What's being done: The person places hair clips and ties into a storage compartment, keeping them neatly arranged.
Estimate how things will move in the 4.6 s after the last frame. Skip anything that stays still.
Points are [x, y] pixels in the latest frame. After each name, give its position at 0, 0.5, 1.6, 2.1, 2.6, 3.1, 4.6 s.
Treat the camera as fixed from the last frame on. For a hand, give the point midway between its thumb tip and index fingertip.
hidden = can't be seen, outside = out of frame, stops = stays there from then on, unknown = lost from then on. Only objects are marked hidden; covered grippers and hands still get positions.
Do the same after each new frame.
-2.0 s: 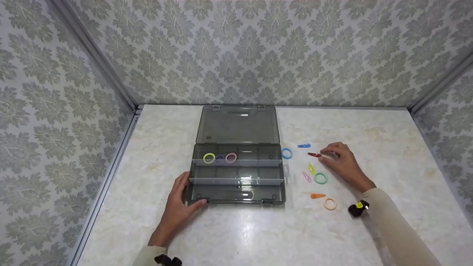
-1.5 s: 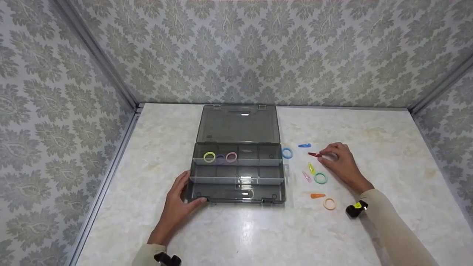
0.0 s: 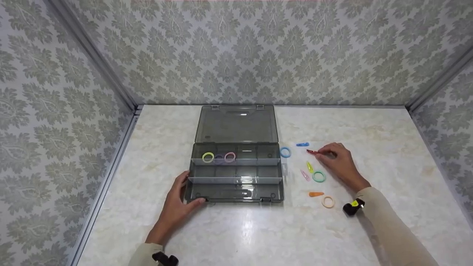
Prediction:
red hair clip: [312, 152] [309, 152] [286, 151] [274, 152] [262, 156] [256, 157] [244, 157]
right hand: [312, 152] [309, 152] [284, 153] [272, 153] [261, 156] [257, 157] [245, 157]

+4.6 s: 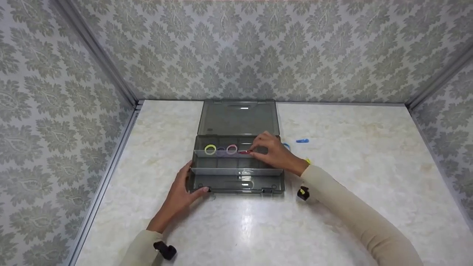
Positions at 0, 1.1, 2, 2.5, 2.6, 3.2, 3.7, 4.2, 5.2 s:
red hair clip: [244, 152] [224, 158] [210, 163] stops
right hand: [246, 152] [225, 156] [207, 161] [205, 160] [206, 160] [227, 150] [252, 143] [274, 135] [305, 136]

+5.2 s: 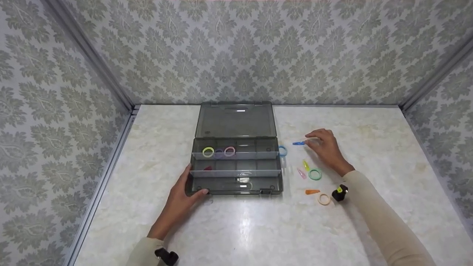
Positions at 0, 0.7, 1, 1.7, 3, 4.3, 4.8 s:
blue hair clip: [299, 143] [299, 143] [299, 142] [299, 143] [297, 139] [273, 144] [262, 147]
right hand: [301, 138] [298, 142] [297, 141] [298, 142] [297, 139] [272, 143] [261, 146]

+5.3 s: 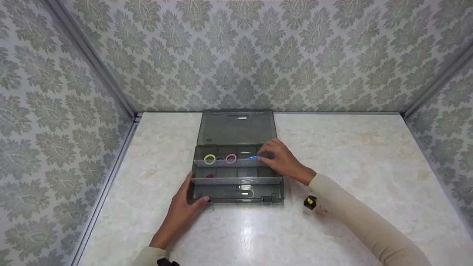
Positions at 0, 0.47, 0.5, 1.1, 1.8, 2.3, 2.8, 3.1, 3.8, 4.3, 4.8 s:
blue hair clip: [253, 157] [244, 160] [244, 160] [232, 165] [222, 171] stops
right hand: [253, 157] [244, 158] [243, 158] [232, 162] [222, 167] [218, 170] [219, 170] [221, 168] [249, 158] [270, 151] [283, 156]

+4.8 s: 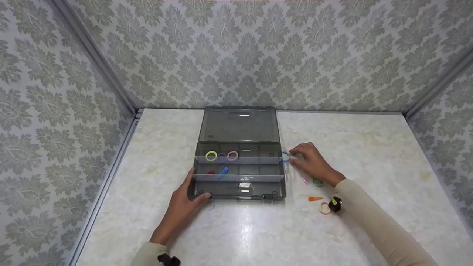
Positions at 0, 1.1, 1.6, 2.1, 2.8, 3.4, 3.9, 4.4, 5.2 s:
blue hair tie: [285, 157] [287, 157] [294, 156] [297, 151] [286, 147] [272, 147] [261, 147] [252, 148] [247, 152]
right hand: [285, 155] [283, 158] [289, 156] [292, 152] [281, 148] [268, 148] [258, 148] [249, 148] [243, 152]

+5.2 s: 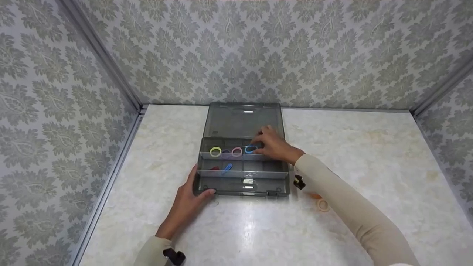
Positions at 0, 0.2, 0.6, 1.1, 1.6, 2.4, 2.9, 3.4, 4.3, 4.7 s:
right hand: [247, 148] [247, 149] [251, 146] [262, 145] [278, 145] [300, 155] [306, 162] [309, 164] stops

